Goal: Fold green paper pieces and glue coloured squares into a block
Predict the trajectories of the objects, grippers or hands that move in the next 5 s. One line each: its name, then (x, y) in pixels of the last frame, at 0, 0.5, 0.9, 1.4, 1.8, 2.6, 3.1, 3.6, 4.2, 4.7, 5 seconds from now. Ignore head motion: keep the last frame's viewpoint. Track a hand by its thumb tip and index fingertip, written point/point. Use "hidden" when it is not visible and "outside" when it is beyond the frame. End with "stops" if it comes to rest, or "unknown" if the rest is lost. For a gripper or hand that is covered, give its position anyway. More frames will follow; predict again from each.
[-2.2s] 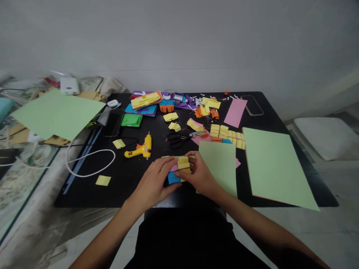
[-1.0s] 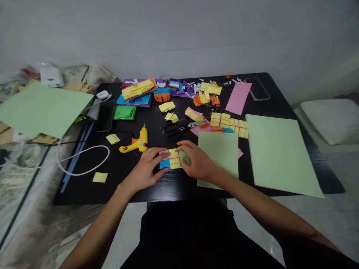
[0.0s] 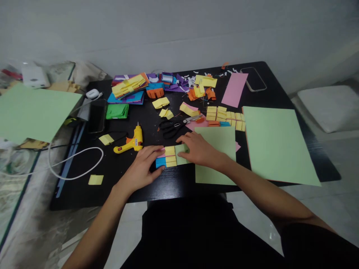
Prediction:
pink, blue and yellow paper block: (166, 157) (166, 157) (166, 157) (166, 157) (166, 158) (164, 164) (165, 168) (172, 170) (174, 166) stops
folded green paper piece: (182, 155) (184, 155) (182, 155) (181, 158) (182, 161) (184, 169) (187, 177) (176, 181) (196, 184) (188, 164) (182, 162)
left hand: (163, 166)/(167, 152) (163, 165)/(166, 153) (163, 165)/(166, 153) (163, 165)/(163, 155) (163, 165)/(161, 147) (160, 165)/(158, 163) (160, 166)/(156, 162) (165, 173)/(165, 166) (168, 164)/(162, 163) (171, 166)/(165, 158) (138, 153)/(138, 141)
right hand: (179, 153)/(177, 144) (175, 150)/(175, 144) (182, 149)/(174, 145) (173, 149)/(174, 148) (176, 151)/(172, 149) (174, 163)/(169, 160) (172, 169)/(171, 166) (174, 175)/(164, 163) (171, 159)/(171, 150) (184, 159)/(179, 157) (175, 176)/(173, 152)

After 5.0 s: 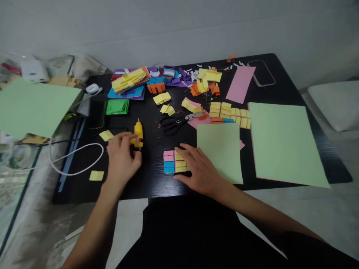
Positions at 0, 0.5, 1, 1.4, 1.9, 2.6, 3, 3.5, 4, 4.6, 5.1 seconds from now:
pink, blue and yellow paper block: (174, 161) (176, 175) (176, 176) (177, 177) (176, 177) (178, 180) (179, 183) (181, 187) (183, 189) (184, 187) (180, 188)
folded green paper piece: (183, 160) (174, 157) (173, 157) (174, 158) (174, 158) (173, 160) (174, 161) (174, 162) (175, 161) stops
yellow glue gun: (136, 138) (136, 138) (142, 158) (148, 157) (147, 156) (142, 163) (145, 168) (146, 172) (151, 171) (131, 158) (138, 157)
left hand: (138, 150)/(138, 138) (136, 145)/(135, 136) (143, 164)/(140, 169) (150, 161)/(138, 171) (149, 161)/(137, 171) (145, 168)/(131, 178) (146, 175)/(138, 180) (148, 178)/(142, 182) (153, 178)/(150, 180) (127, 168)/(130, 157) (133, 165)/(135, 153)
right hand: (175, 174)/(174, 149) (184, 181)/(174, 165) (184, 183)/(173, 165) (184, 183)/(172, 165) (183, 184)/(172, 164) (186, 186)/(173, 170) (187, 190)/(176, 175) (190, 193)/(177, 178) (194, 194)/(179, 179) (195, 189)/(181, 179) (192, 189)/(177, 180)

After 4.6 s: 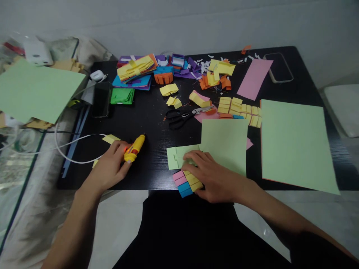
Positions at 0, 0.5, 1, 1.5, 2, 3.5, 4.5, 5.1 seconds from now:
pink, blue and yellow paper block: (187, 182) (182, 182) (180, 177) (177, 157) (177, 158) (174, 155) (178, 150) (176, 154)
folded green paper piece: (181, 156) (182, 155) (182, 155) (193, 158) (192, 160) (186, 168) (179, 168) (180, 176)
yellow glue gun: (134, 149) (141, 148) (136, 148) stops
left hand: (130, 159)/(133, 148) (136, 156)/(139, 145) (169, 173)/(170, 168) (172, 171)/(168, 145) (171, 169)/(171, 150) (173, 165)/(166, 149) (166, 152)/(166, 149) (162, 153)/(161, 149)
right hand: (197, 185)/(184, 174) (195, 184)/(180, 175) (190, 184)/(175, 167) (183, 168)/(173, 144) (183, 167)/(173, 147) (172, 159)/(178, 148) (186, 150)/(185, 147) (189, 151)/(188, 145)

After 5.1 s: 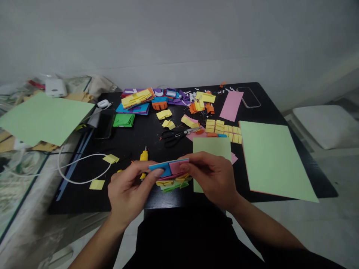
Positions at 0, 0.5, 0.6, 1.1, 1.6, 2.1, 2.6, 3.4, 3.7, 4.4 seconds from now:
pink, blue and yellow paper block: (169, 169) (172, 174) (173, 175) (175, 162) (173, 163) (171, 169) (170, 183) (171, 184) (177, 188) hidden
folded green paper piece: (173, 187) (170, 190) (170, 193) (178, 183) (184, 190) (185, 196) (190, 183) (180, 163) (176, 164) (173, 165)
yellow glue gun: (144, 157) (144, 157) (144, 157) (144, 157) (144, 157) (144, 157) (144, 157) (141, 167) (141, 168) (132, 164)
small light green paper sheet: (212, 158) (212, 158) (212, 158) (212, 158) (212, 158) (212, 158) (212, 158) (208, 155) (205, 151) (205, 151)
left hand: (159, 169)/(158, 165) (164, 172)/(164, 166) (164, 171)/(163, 166) (166, 155)/(165, 151) (172, 155)/(169, 150) (175, 163)/(169, 161) (169, 180)/(161, 171) (135, 175)/(139, 158) (136, 173)/(138, 164) (136, 168)/(133, 164)
right hand: (179, 166)/(178, 160) (179, 173)/(173, 164) (180, 171)/(174, 165) (177, 160)/(175, 148) (174, 167)/(174, 158) (175, 169)/(177, 154) (175, 178)/(172, 166) (176, 185)/(177, 171) (172, 180)/(172, 166) (174, 192)/(168, 176)

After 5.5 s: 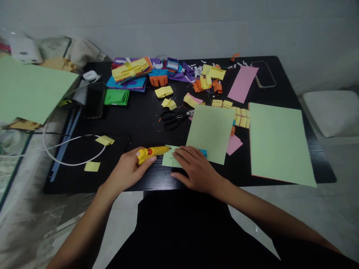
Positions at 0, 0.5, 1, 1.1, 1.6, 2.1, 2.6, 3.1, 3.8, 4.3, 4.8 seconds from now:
pink, blue and yellow paper block: (198, 154) (199, 154) (202, 153) (202, 154) (203, 153) (189, 159) (195, 159) (195, 159) (194, 162) (194, 164) (188, 165)
yellow glue gun: (150, 153) (150, 151) (145, 159) (144, 161) (151, 166) (132, 159) (136, 139) stops
yellow paper squares block: (242, 117) (242, 117) (242, 117) (242, 117) (242, 117) (242, 117) (242, 117) (245, 110) (179, 160) (176, 156) (177, 157)
left hand: (155, 156)/(149, 162) (155, 155)/(147, 163) (149, 163)/(138, 174) (149, 166)/(137, 177) (154, 171)/(146, 177) (135, 165)/(134, 159) (132, 145)/(132, 137) (131, 144)/(130, 132) (178, 175)/(182, 155) (172, 166)/(177, 150) (173, 165)/(181, 152)
right hand: (172, 174)/(172, 154) (173, 172)/(170, 155) (174, 160)/(171, 158) (174, 157)/(173, 158) (173, 156)/(174, 157) (174, 154)/(175, 154) (239, 114)/(236, 101) (244, 114)/(244, 107) (174, 163)/(182, 148) (188, 154)/(187, 146) (190, 160)/(185, 163)

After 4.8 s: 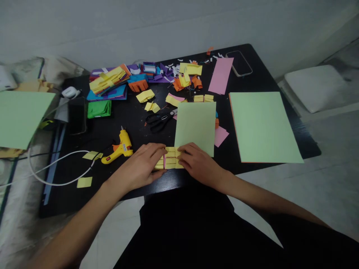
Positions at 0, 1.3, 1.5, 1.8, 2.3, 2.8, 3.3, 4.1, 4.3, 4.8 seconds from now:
pink, blue and yellow paper block: (182, 164) hidden hidden hidden (187, 167) (187, 171) (169, 175) (170, 176) (171, 179) (173, 180)
yellow paper squares block: (167, 158) (170, 156) (169, 157) (169, 157) (164, 157) (164, 159) (154, 160) stops
left hand: (164, 167)/(170, 153) (166, 165)/(171, 159) (165, 163)/(170, 156) (166, 165)/(170, 154) (165, 164)/(161, 140) (162, 162)/(156, 143) (160, 164)/(150, 150) (152, 161)/(150, 160) stops
right hand: (180, 159)/(177, 163) (171, 159)/(175, 154) (172, 159)/(172, 152) (172, 159)/(171, 148) (176, 157)/(170, 148) (172, 160)/(169, 155) (158, 164)/(160, 157) (163, 158)/(162, 155) (162, 159)/(163, 154) (165, 155)/(164, 148)

